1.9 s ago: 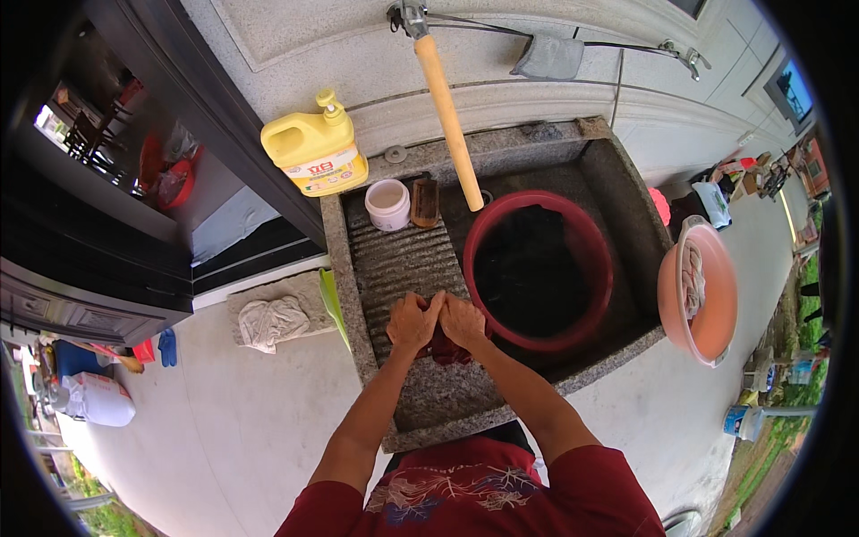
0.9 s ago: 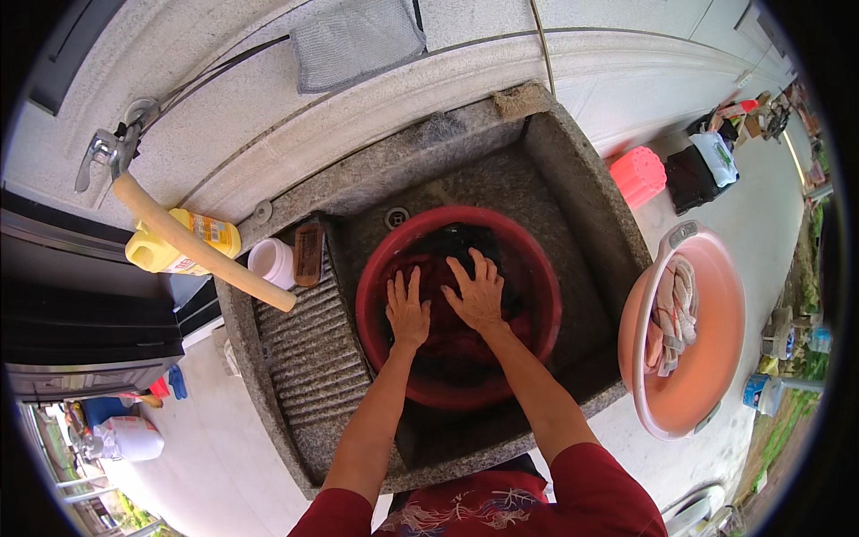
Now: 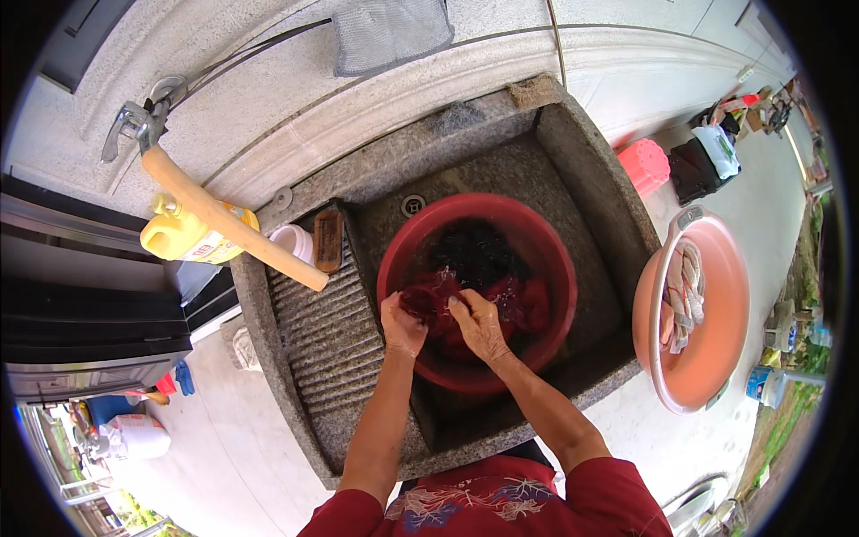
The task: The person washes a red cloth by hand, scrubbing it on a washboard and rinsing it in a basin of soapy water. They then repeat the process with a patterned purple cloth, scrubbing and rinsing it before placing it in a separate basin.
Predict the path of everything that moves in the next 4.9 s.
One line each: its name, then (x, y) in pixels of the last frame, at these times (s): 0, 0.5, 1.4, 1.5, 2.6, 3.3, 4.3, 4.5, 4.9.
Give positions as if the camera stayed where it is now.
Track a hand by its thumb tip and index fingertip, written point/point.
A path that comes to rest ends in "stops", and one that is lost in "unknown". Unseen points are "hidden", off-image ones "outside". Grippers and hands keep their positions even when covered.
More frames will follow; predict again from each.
dark red cloth: (450, 306) (463, 327) (473, 313) (473, 315) (494, 349) (482, 287) (475, 294) (469, 314) (496, 318)
left hand: (400, 291)/(418, 284) (424, 314)/(442, 306) (450, 290)/(440, 275) (447, 296)/(441, 282) (462, 363)/(450, 352) (416, 262)/(405, 258) (423, 264)/(444, 252) (435, 271)/(456, 264) (423, 288)/(446, 281)
right hand: (454, 308)/(456, 305) (419, 292)/(435, 303) (484, 265)/(495, 242) (483, 267)/(494, 244) (528, 365)/(534, 346) (531, 249)/(538, 228) (416, 334)/(420, 316) (430, 258)/(439, 266) (413, 289)/(429, 297)

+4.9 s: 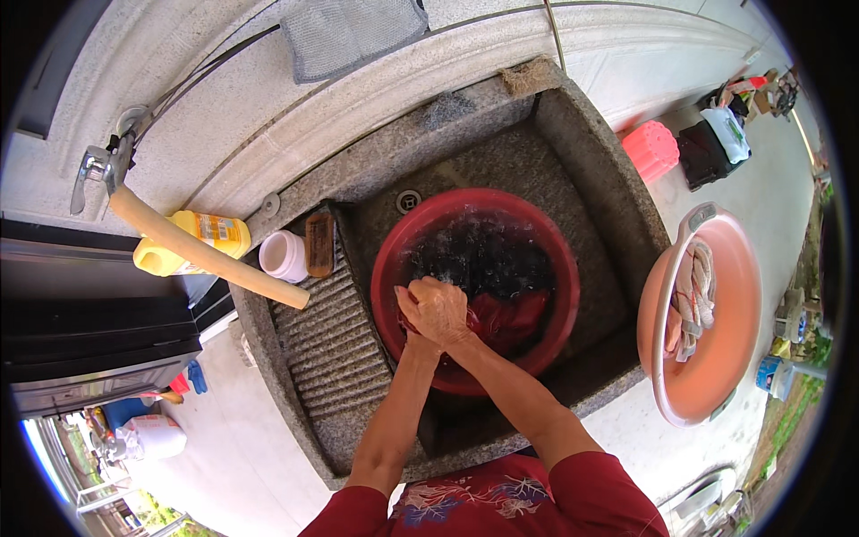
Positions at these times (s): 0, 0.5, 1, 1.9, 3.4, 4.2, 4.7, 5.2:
dark red cloth: (490, 320) (458, 290) (454, 309) (483, 317) (455, 295) (448, 339) (478, 319) (455, 312)
left hand: (413, 290)/(437, 282) (403, 271)/(422, 263) (432, 287)/(414, 270) (406, 288)/(426, 277) (423, 284)/(417, 270) (398, 317)/(413, 309) (395, 349)/(413, 336) (431, 300)/(413, 287)
right hand: (401, 294)/(418, 301) (476, 217)/(484, 230) (458, 251)/(460, 226) (403, 289)/(420, 291) (470, 243)/(470, 225) (491, 350)/(486, 326) (543, 258)/(552, 227) (475, 289)/(480, 277)

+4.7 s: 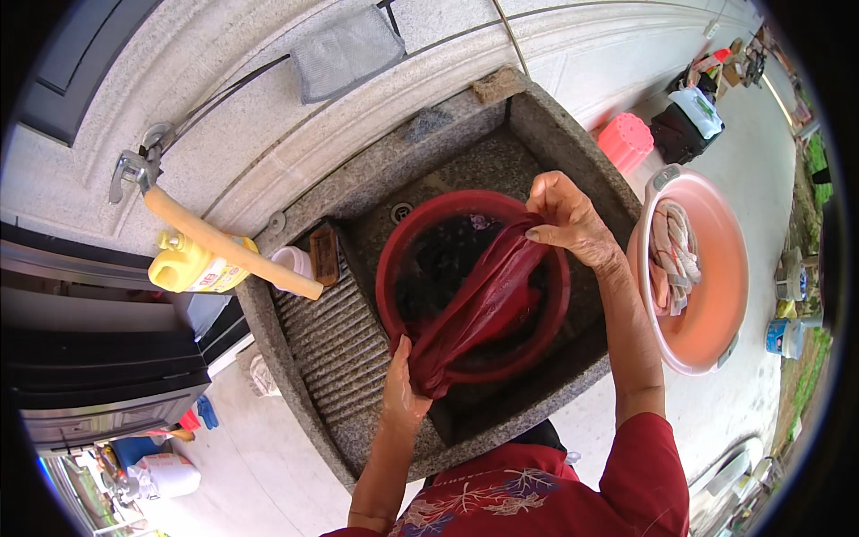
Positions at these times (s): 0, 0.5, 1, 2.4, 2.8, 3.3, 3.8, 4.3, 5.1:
dark red cloth: (481, 298) (460, 310) (468, 318) (483, 314) (478, 305) (466, 320) (477, 293) (472, 323) (468, 308)
left hand: (407, 338)/(423, 326) (437, 300)/(418, 290) (403, 293)/(435, 297) (433, 314)/(426, 315) (431, 302)/(419, 304) (436, 324)/(426, 317) (452, 306)/(453, 312) (425, 317)/(428, 319) (413, 298)/(417, 298)
right hand: (531, 234)/(535, 205) (477, 287)/(480, 275) (415, 353)/(412, 339) (501, 282)/(501, 279) (517, 264)/(521, 257) (481, 284)/(476, 267) (470, 234)/(470, 223) (496, 292)/(494, 283) (489, 271)/(488, 267)

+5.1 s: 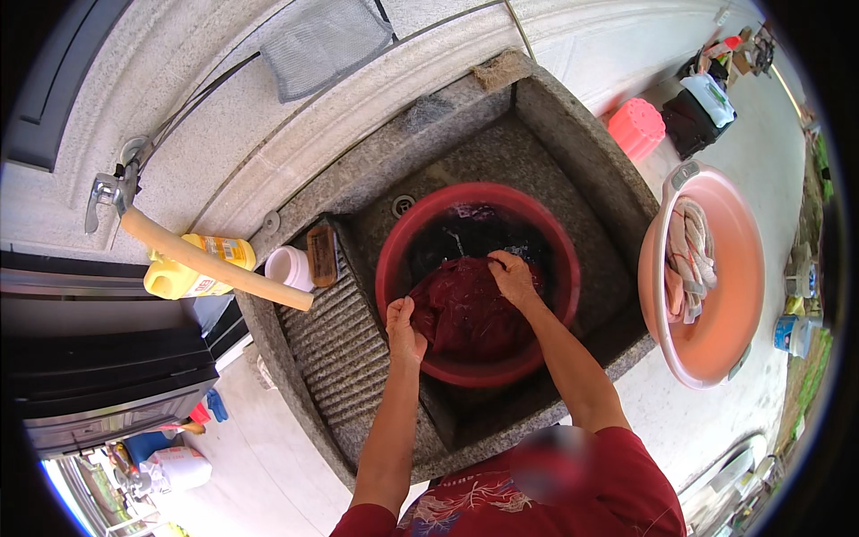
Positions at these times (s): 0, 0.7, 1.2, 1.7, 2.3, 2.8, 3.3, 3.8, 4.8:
dark red cloth: (467, 309) (477, 325) (465, 314) (473, 309) (450, 305) (464, 325) (407, 351) (390, 348) (369, 379)
left hand: (409, 300)/(414, 299) (403, 311)/(423, 307) (417, 285)/(414, 298) (459, 294)/(455, 308) (391, 305)/(372, 300) (445, 315)/(433, 304) (380, 325)/(409, 316) (366, 351)/(378, 335) (364, 390)/(366, 384)
right hand: (488, 269)/(487, 264) (402, 321)/(419, 328) (486, 265)/(499, 270) (478, 273)/(475, 277) (500, 274)/(498, 266) (474, 306)/(469, 288) (383, 414)/(380, 385) (404, 305)/(414, 302) (368, 381)/(371, 365)

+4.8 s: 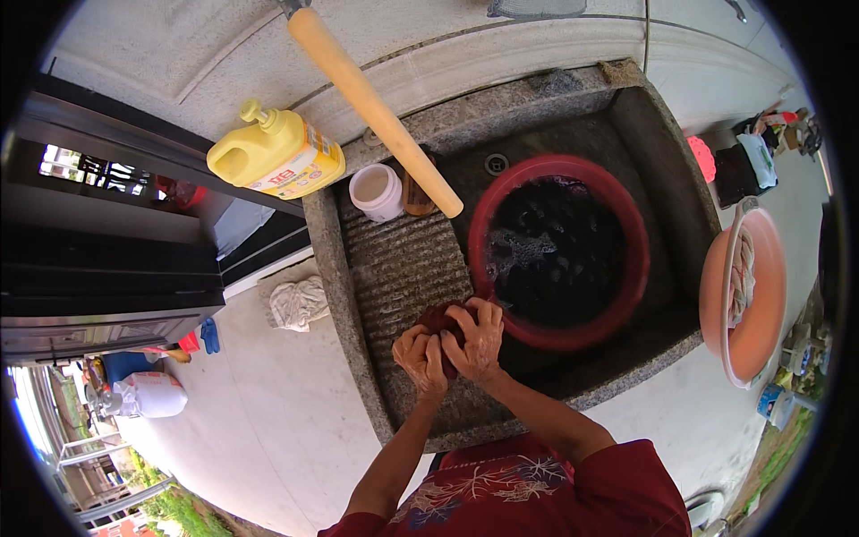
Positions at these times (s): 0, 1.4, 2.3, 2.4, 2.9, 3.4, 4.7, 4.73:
dark red cloth: (443, 322) (428, 308) (438, 341) (425, 310) (436, 332) (443, 346) (425, 316) (427, 312)
left hand: (433, 334)/(431, 328) (408, 265)/(401, 274) (421, 301)/(412, 310) (406, 266)/(397, 274) (424, 283)/(416, 293) (423, 309)/(420, 317) (401, 283)/(396, 289) (400, 279)/(394, 286)
right hand: (446, 323)/(451, 307) (420, 267)/(431, 264) (417, 301)/(428, 298) (409, 258)/(422, 256) (422, 282)/(432, 281) (426, 306)/(434, 304) (413, 268)/(424, 263) (411, 267)/(422, 260)

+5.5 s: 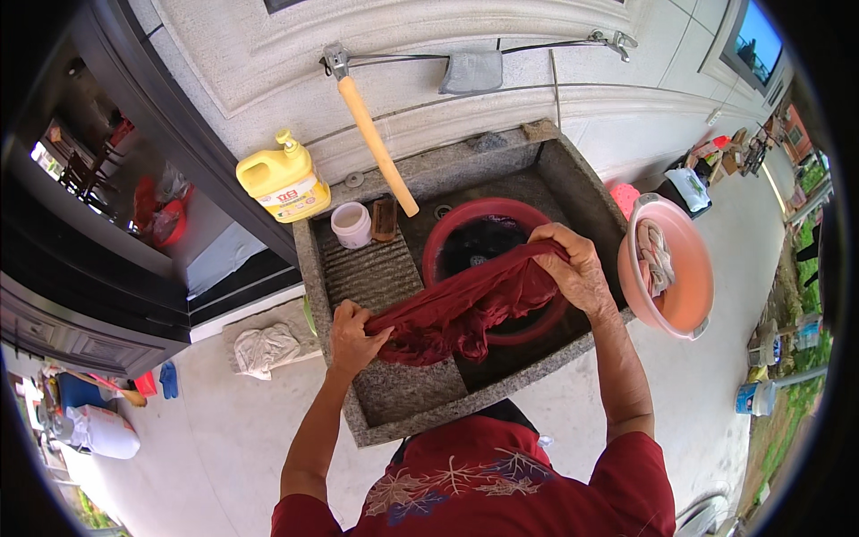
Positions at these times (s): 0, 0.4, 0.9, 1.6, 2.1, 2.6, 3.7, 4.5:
dark red cloth: (459, 306) (521, 256) (497, 272) (491, 307) (487, 287) (511, 285) (485, 284) (493, 287)
left hand: (388, 333)/(374, 309) (433, 260)/(437, 246) (471, 268)/(453, 250) (473, 296)/(452, 280) (459, 266)/(461, 268) (462, 275)/(478, 275) (480, 325)/(470, 307) (459, 267)/(462, 265)
right hand: (537, 252)/(537, 240) (594, 192)/(588, 186) (511, 242)/(516, 224) (490, 278)/(492, 259) (501, 279)/(501, 270) (471, 254)/(477, 267) (475, 298)/(477, 278) (507, 274)/(510, 276)

